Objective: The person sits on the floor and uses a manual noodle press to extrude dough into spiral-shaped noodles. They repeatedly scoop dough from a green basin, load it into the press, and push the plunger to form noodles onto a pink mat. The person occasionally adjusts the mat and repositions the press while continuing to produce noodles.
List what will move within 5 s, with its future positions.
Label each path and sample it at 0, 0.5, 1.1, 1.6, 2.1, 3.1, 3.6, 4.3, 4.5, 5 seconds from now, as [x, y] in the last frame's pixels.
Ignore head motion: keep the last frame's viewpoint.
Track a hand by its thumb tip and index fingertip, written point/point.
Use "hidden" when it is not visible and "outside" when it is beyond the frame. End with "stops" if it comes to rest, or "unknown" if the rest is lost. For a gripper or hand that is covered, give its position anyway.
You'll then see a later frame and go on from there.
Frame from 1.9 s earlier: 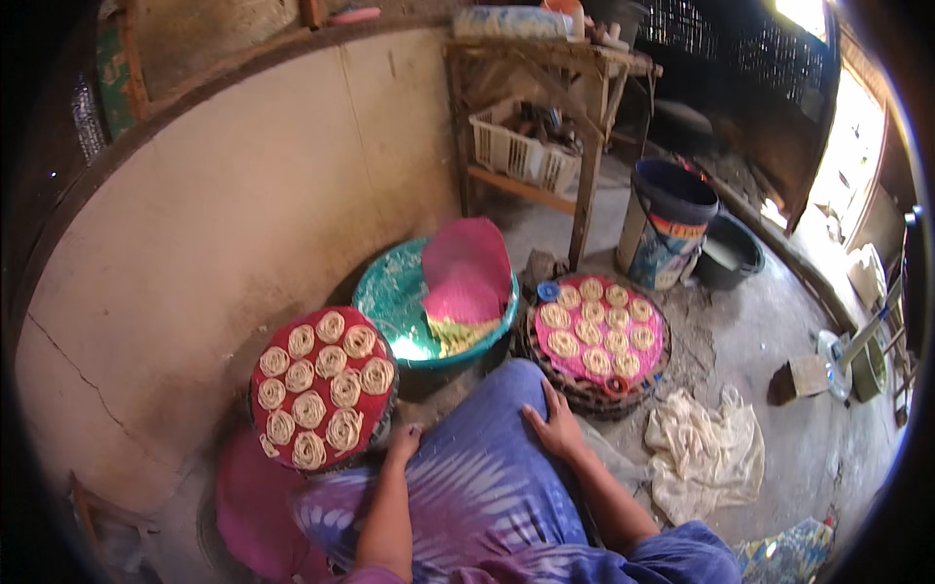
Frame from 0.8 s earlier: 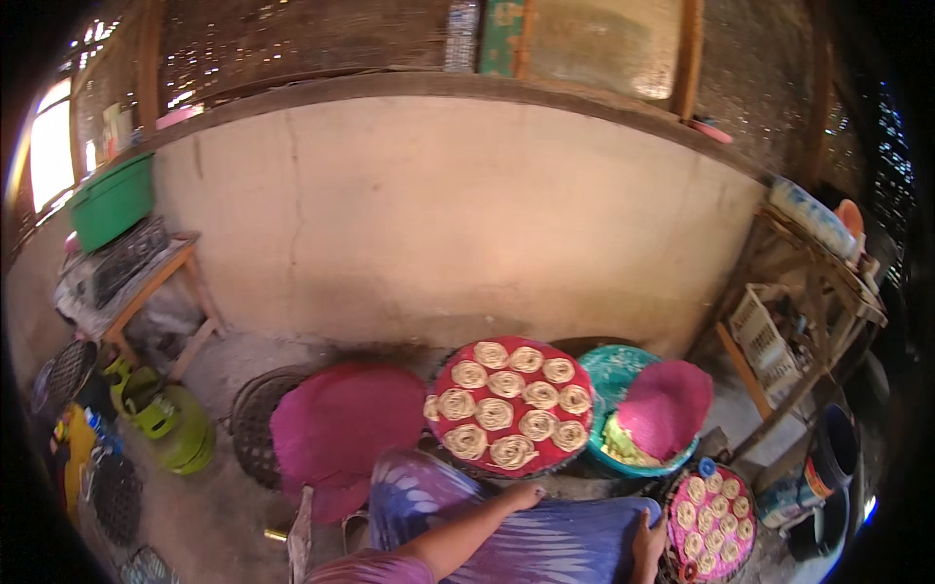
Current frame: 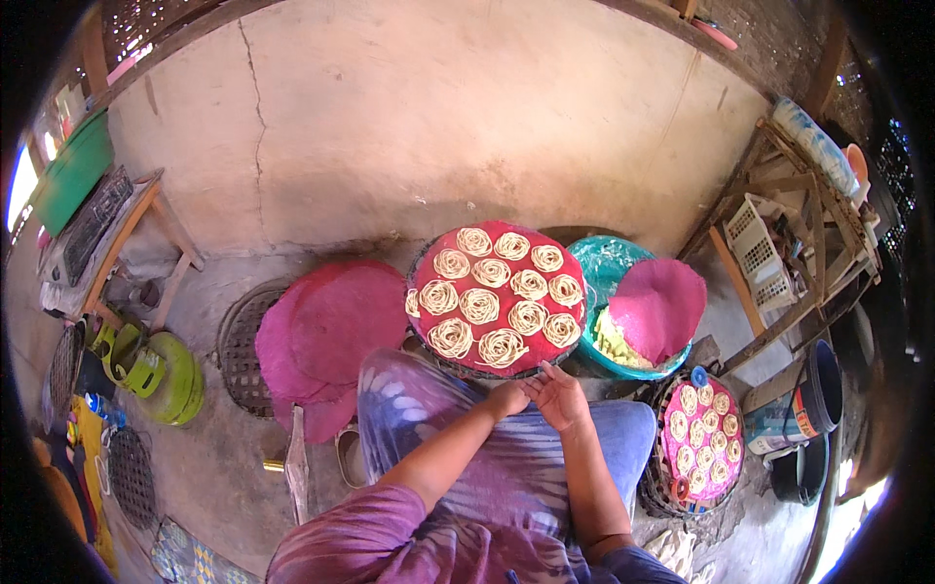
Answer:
red mat with noodle spirals: [497, 296] [517, 292] [669, 315] [647, 313] [619, 303] [502, 303] stops
dark woven bamboo tray with green-tied rim: [495, 304] [514, 297] [665, 319] [645, 318] [615, 308] [499, 308] stops
small blue cup: hidden hidden [505, 337] [505, 337] [507, 310] [679, 467] [728, 480] [738, 478] stops
left hand: [533, 388]/[541, 380] [534, 394]/[531, 397] [500, 398]/[499, 394] [508, 325]/[517, 310] [492, 315]/[496, 303] [585, 503]/[609, 476] [582, 507]/[598, 495] [593, 506]/[608, 491] [588, 501]/[604, 487] [534, 454]/[545, 438]
right hand: [552, 364]/[538, 360] [587, 351]/[578, 336] [699, 412]/[694, 402] [659, 407]/[662, 389] [638, 398]/[638, 379] [684, 475]/[683, 463] [731, 491]/[732, 488] [628, 448]/[654, 437] [633, 423]/[658, 417] [585, 358]/[559, 351]

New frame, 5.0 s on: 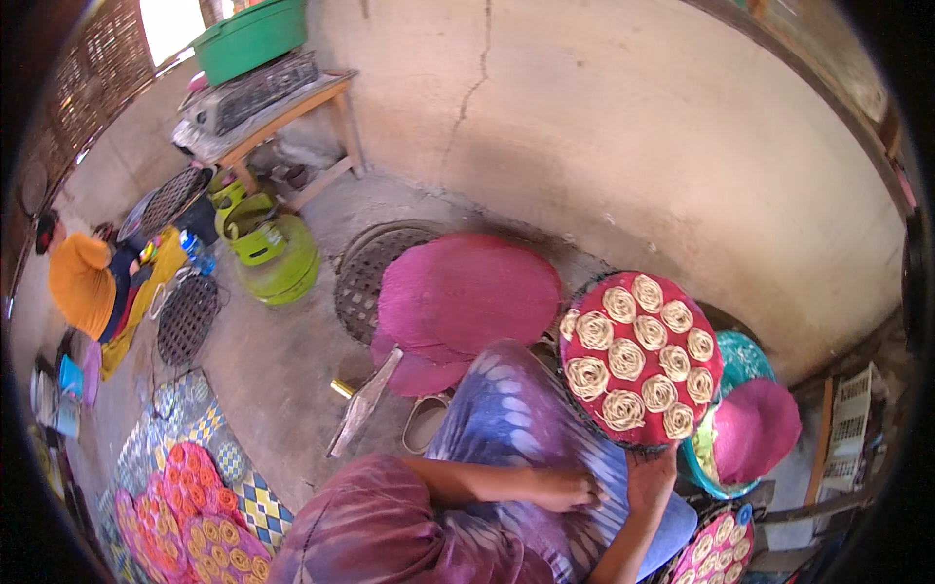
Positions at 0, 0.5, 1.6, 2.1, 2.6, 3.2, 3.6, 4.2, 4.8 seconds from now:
dark woven bamboo tray: [383, 288] [386, 289] [690, 277] [736, 524] [710, 572] [704, 570] [719, 568] stops
left hand: [585, 508]/[602, 499] [349, 328]/[346, 330] [502, 302]/[511, 283] [658, 510]/[667, 490] outside/[613, 576] outside/[615, 578] [602, 577]/[620, 571] [438, 335]/[438, 331] [544, 355]/[543, 351]
right hand: [683, 448]/[664, 428] [687, 463]/[663, 457] [717, 452]/[765, 423] [715, 570]/[740, 560] outside outside [708, 572]/[721, 565] [681, 472]/[682, 473] [721, 446]/[720, 447]

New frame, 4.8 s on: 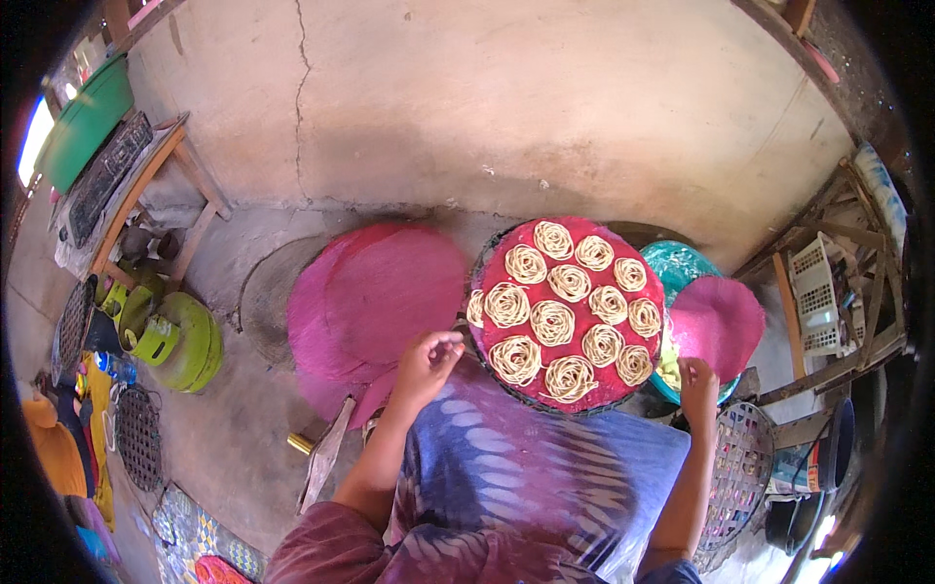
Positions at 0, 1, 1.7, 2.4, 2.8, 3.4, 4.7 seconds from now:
red mat with noodle spirals: [567, 312] [570, 314] [763, 406] [724, 477] [724, 476] [729, 477] [727, 460]
dark woven bamboo tray: [730, 474] [730, 474] [730, 474] [730, 474] [733, 477] [744, 478] [715, 445]
left hand: [457, 345]/[455, 339] [465, 333]/[455, 338] [691, 366]/[687, 363] [688, 438]/[692, 424] [689, 432]/[692, 414] [694, 421]/[707, 410] [669, 454]/[677, 443]
right hand: [684, 365]/[684, 365] [643, 273]/[645, 277] [815, 393]/[808, 401] [747, 510]/[746, 514] [723, 533]/[724, 531] [713, 547]/[715, 546] [686, 556]/[681, 554]

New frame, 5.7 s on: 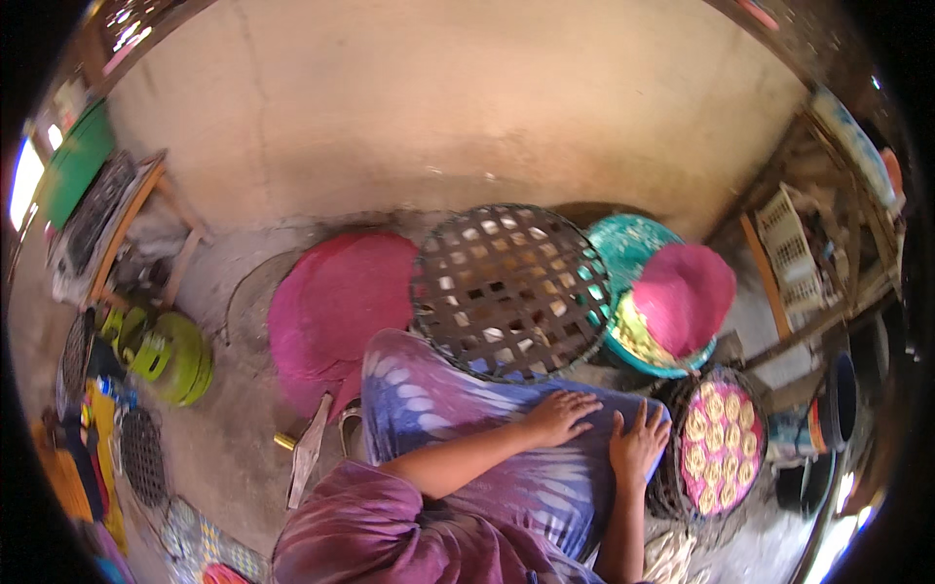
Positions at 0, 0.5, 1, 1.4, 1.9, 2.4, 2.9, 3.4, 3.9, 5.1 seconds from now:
round pink mesh mat: [355, 299] [355, 299] [355, 299] [355, 286] [292, 311] [319, 331] [317, 333] [412, 193] [517, 266] [516, 281]
wooden noodle press with brass barrel: [302, 450] [302, 450] [302, 450] [302, 450] [302, 450] [302, 450] [302, 450] [302, 450] [302, 450] [310, 394]
wooden press plunger: [311, 453] [311, 453] [311, 453] [311, 453] [311, 453] [311, 453] [311, 453] hidden hidden [324, 420]
left hand: [588, 428]/[599, 404] [436, 388]/[433, 363] [313, 345]/[303, 344] [341, 325]/[336, 327] [269, 343]/[258, 343] [400, 318]/[389, 296] [373, 339]/[364, 331] [427, 235]/[419, 231] [512, 349]/[518, 325] [315, 384]/[300, 357]
right hand: [620, 417]/[649, 403] [587, 368]/[565, 372] [586, 379]/[570, 383] [578, 377]/[562, 383] [574, 378]/[558, 384] [574, 378]/[560, 384] [564, 375]/[552, 380] [553, 378]/[540, 381] [549, 382]/[536, 385] [425, 473]/[435, 417]

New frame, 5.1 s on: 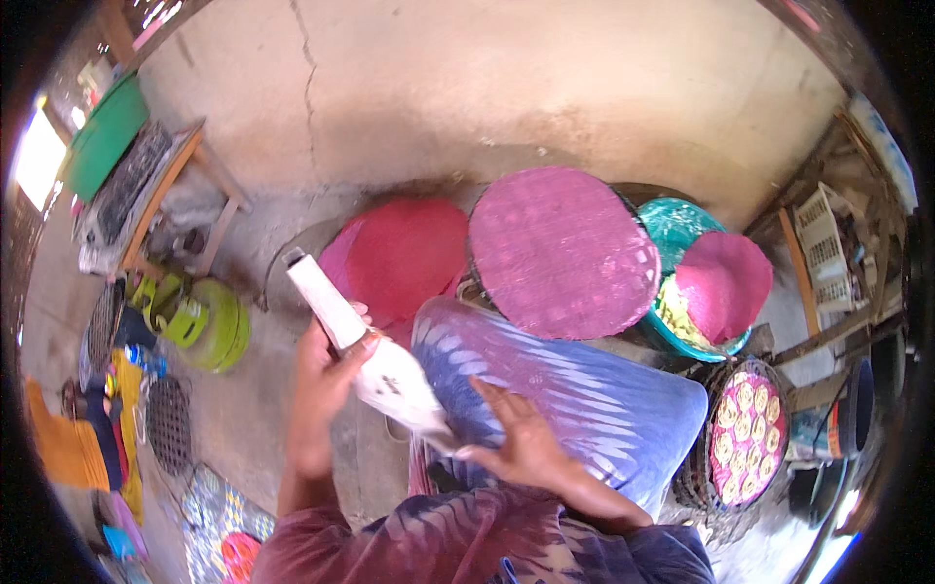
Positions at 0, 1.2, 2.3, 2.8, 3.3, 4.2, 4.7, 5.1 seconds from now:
wooden noodle press with brass barrel: [365, 358] [585, 330] [485, 80] [549, 137] [559, 193] [605, 255] [590, 258] [578, 213]
wooden press plunger: [392, 383] [741, 397] [517, 159] hidden hidden [452, 226] [434, 241] [428, 241]
narrow dough spatula: hidden hidden [679, 340] [692, 330] [687, 321] [664, 286] [657, 282] [614, 179]
left hand: [370, 348]/[354, 321] [570, 344]/[567, 324] [478, 94]/[461, 77] [517, 150]/[532, 98] [520, 178]/[528, 151] [588, 261]/[583, 226] [571, 271]/[574, 224] [559, 216]/[553, 188]
right hand: [476, 441]/[490, 384] [736, 245]/[751, 227] [694, 352]/[697, 353] [705, 348]/[706, 348] [703, 339]/[703, 341] [694, 317]/[681, 279] [682, 321]/[671, 277] [622, 297]/[630, 236]

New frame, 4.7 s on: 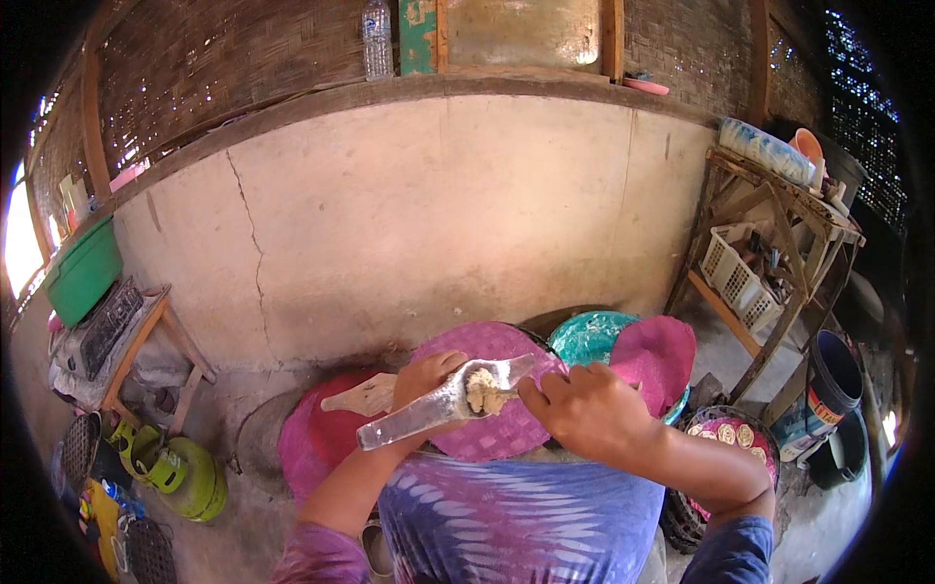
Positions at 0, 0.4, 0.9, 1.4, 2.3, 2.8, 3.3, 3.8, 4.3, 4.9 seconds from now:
wooden noodle press with brass barrel: [473, 390] [459, 361] [431, 356] [269, 376] [351, 429] [367, 458] [366, 457] [363, 454] [364, 456] [485, 480]
wooden press plunger: [361, 396] [356, 398] [351, 402] [359, 443] [836, 396] hidden hidden hidden hidden [673, 443]
narrow dough spatula: [507, 391] [475, 332] [475, 395] [630, 410] [651, 422] stops
left hand: [477, 403]/[470, 369] [461, 365]/[452, 346] [441, 361]/[429, 343] [291, 390]/[285, 373] [367, 413]/[364, 410] [368, 444]/[373, 452] [368, 441]/[374, 448] [366, 442]/[372, 450] [366, 443]/[373, 448] [498, 490]/[495, 466]
right hand: [560, 411]/[540, 384] [521, 411]/[511, 365] [522, 443]/[514, 420] [631, 409]/[633, 406] [809, 381]/[809, 368] [882, 367]/[884, 353] [895, 387]/[898, 371] unknown

